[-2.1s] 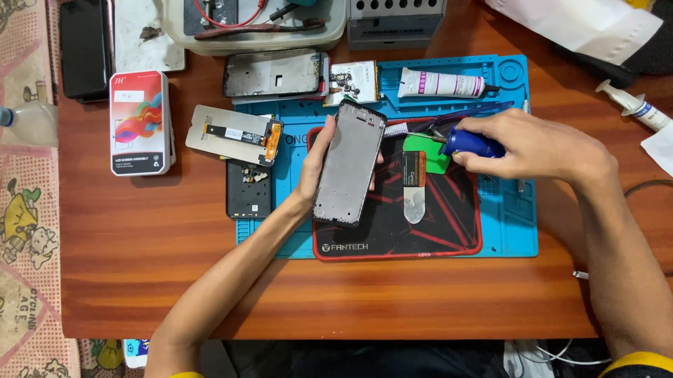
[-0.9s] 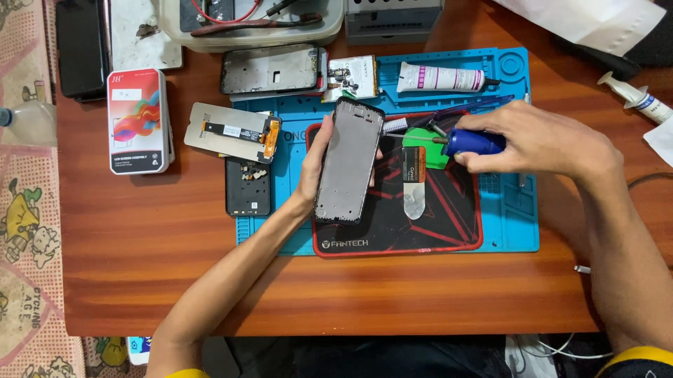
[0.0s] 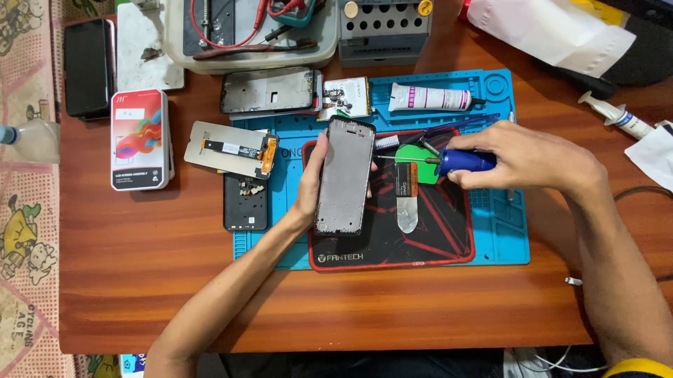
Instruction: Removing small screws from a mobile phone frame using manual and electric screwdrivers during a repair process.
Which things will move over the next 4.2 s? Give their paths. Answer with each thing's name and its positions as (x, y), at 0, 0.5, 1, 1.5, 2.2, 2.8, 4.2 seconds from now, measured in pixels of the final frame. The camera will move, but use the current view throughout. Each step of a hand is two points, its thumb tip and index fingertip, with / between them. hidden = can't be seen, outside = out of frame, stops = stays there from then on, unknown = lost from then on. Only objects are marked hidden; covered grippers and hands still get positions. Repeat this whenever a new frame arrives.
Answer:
phone frame with gray inner plate: (345, 177) (363, 194) (369, 203) stops
blue electric screwdriver: (467, 162) (469, 161) (461, 171) (472, 170) (474, 181) (513, 152) (448, 132)
left hand: (322, 136)/(372, 149) (350, 156)/(332, 169) (371, 172)/(366, 174) (367, 169)/(359, 174) (368, 195)/(354, 193) (277, 124)/(294, 120) (420, 102)/(410, 110)
right hand: (450, 181)/(451, 167) (450, 180)/(457, 172) (442, 192)/(454, 187) (455, 193)/(462, 187) (461, 208)/(449, 193) (497, 179)/(481, 152) outside

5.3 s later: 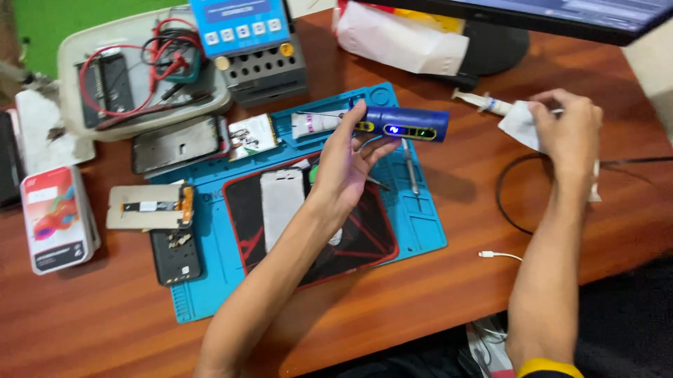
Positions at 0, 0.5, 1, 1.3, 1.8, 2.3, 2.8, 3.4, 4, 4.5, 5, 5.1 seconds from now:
blue electric screwdriver: (400, 123) (307, 130) (286, 132) (273, 150) (281, 140) (277, 142) (293, 131) (287, 126) (286, 124) (290, 126) (292, 131) (294, 133)
black charging cable: (500, 181) (497, 186) (497, 185) (493, 187) (517, 176) (456, 189) (459, 194) (459, 195) (457, 212) stops
white tissue sheet: (526, 126) (529, 140) (494, 147) (462, 170) stops
left hand: (365, 106)/(368, 111) (259, 107)/(274, 113) (232, 103)/(252, 105) (233, 105)/(266, 118) (266, 117)/(287, 99) (262, 109)/(282, 97) (299, 136)/(283, 87) (298, 145)/(266, 73) (300, 142)/(259, 74) (308, 143)/(268, 76) (280, 114)/(288, 98) (277, 113)/(289, 101)
right hand: (533, 104)/(533, 100) (540, 93)/(542, 96) (528, 108)/(523, 107) (557, 86)/(557, 83) (443, 104)/(435, 96) (345, 165)/(336, 158) (341, 178)/(336, 168) (343, 181)/(340, 171) (338, 182)/(335, 173) (338, 179)/(334, 172) (342, 174)/(338, 167) (343, 172)/(340, 164)

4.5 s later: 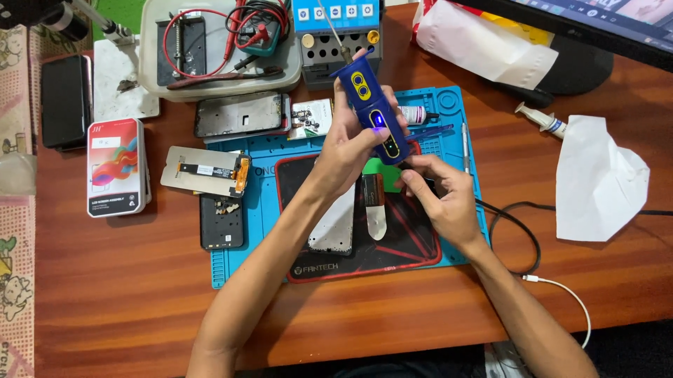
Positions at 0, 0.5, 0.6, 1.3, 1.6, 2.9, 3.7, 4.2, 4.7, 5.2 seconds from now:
blue electric screwdriver: (372, 111) (370, 117) (371, 119) (371, 117) (372, 119) (404, 109) (395, 99) (388, 98) (384, 99) (378, 82)
black charging cable: (524, 228) (525, 230) (525, 230) (528, 230) (528, 228) (557, 208) (490, 234) (483, 223) (478, 222) (479, 215)
left hand: (389, 131)/(359, 58) (366, 98)/(371, 84) (363, 97)/(371, 87) (369, 98)/(370, 83) (377, 104)/(372, 87) (387, 109)/(389, 80) (377, 105)/(375, 66) (383, 110)/(383, 60) (380, 109)/(382, 61) (361, 93)/(354, 50)
right hand: (405, 172)/(401, 165) (410, 168)/(406, 160) (413, 166)/(410, 159) (407, 168)/(408, 163) (408, 165)/(410, 161) (460, 134)/(463, 135) (439, 143)/(479, 85) (395, 138)/(387, 65) (389, 144)/(383, 80) (427, 138)/(428, 78)

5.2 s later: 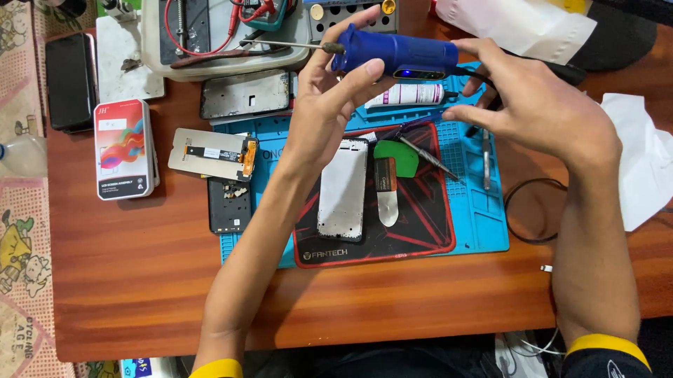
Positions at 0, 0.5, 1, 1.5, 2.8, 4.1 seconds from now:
phone frame with gray inner plate: (343, 190) (343, 190) (343, 190) (350, 197) (326, 155) (323, 158)
blue electric screwdriver: (397, 55) (418, 85) (437, 85) (430, 111) (389, 112) (434, 67)
black charging cable: (506, 205) (503, 202) (508, 199) (511, 223) (474, 198) (452, 190)
left hand: (378, 68)/(371, 18) (406, 88)/(405, 30) (369, 146)/(345, 113) (377, 179)/(337, 105) (311, 113)/(320, 76) (309, 115)/(341, 86)
right hand: (449, 119)/(452, 51) (407, 113)/(406, 30) (424, 106)/(422, 68) (415, 98)/(404, 86) (404, 150)/(377, 70) (430, 79)/(423, 63)

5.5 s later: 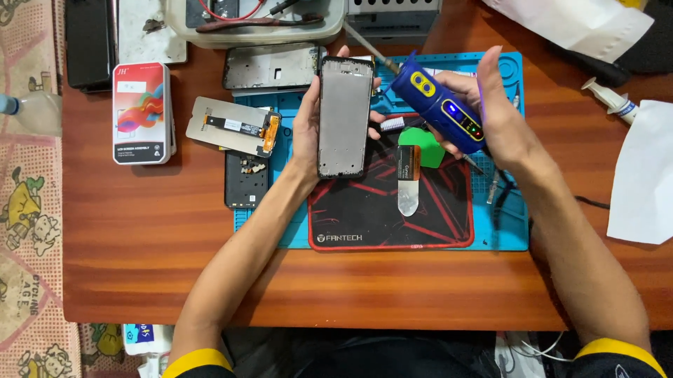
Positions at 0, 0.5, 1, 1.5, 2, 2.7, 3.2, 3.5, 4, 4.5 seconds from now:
phone frame with gray inner plate: (344, 118) (340, 119) (342, 120) (355, 132) (339, 120) (329, 115) (334, 115) stops
blue electric screwdriver: (442, 107) (462, 115) (457, 96) (443, 104) (446, 114) (467, 121) (464, 120) (466, 120) (462, 121) (460, 115)
black charging cable: (510, 189) (531, 221) (526, 237) (527, 242) (525, 240) (523, 222) stops
left hand: (317, 78)/(351, 52) (307, 77)/(349, 50) (312, 79)/(352, 52) (331, 92)/(389, 104) (311, 80)/(367, 94) (297, 83)/(351, 85) (304, 82)/(353, 79) (307, 82)/(353, 81) (314, 83)/(359, 85) (308, 82)/(354, 80)
right hand: (491, 56)/(410, 98) (450, 115)/(443, 109) (522, 31)/(413, 96) (503, 42)/(402, 106) (433, 109)/(425, 118) (454, 130)/(459, 117) (450, 136)/(456, 115) (451, 135)/(455, 115) (447, 134)/(459, 114) (447, 129)/(456, 108)

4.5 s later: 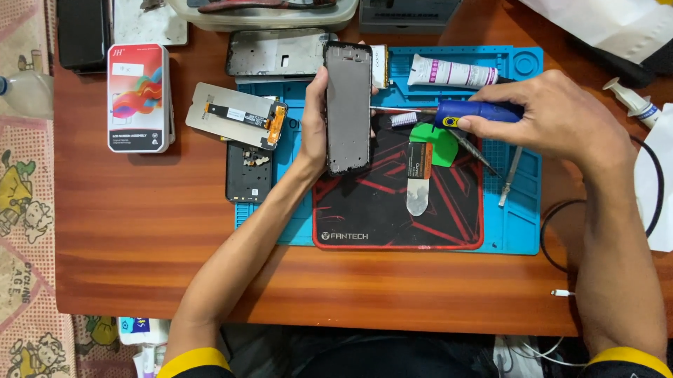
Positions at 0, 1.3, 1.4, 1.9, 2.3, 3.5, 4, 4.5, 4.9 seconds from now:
blue electric screwdriver: (480, 113) (484, 106) (484, 107) (487, 103) (488, 102) (482, 118) (478, 129) (481, 125) (482, 120)
left hand: (321, 72)/(368, 72) (323, 73)/(374, 87) (323, 73)/(374, 89) (324, 73)/(374, 79) (324, 74)/(376, 83) (320, 74)/(371, 80) (312, 70)/(364, 72) (315, 72)/(367, 76) (318, 73)/(370, 80)
right hand: (465, 129)/(474, 105) (468, 120)/(479, 99) (468, 120)/(479, 97) (472, 116)/(480, 89) (474, 116)/(482, 86) (468, 130)/(476, 105) (463, 144)/(469, 127) (466, 144)/(475, 113) (466, 138)/(474, 111)

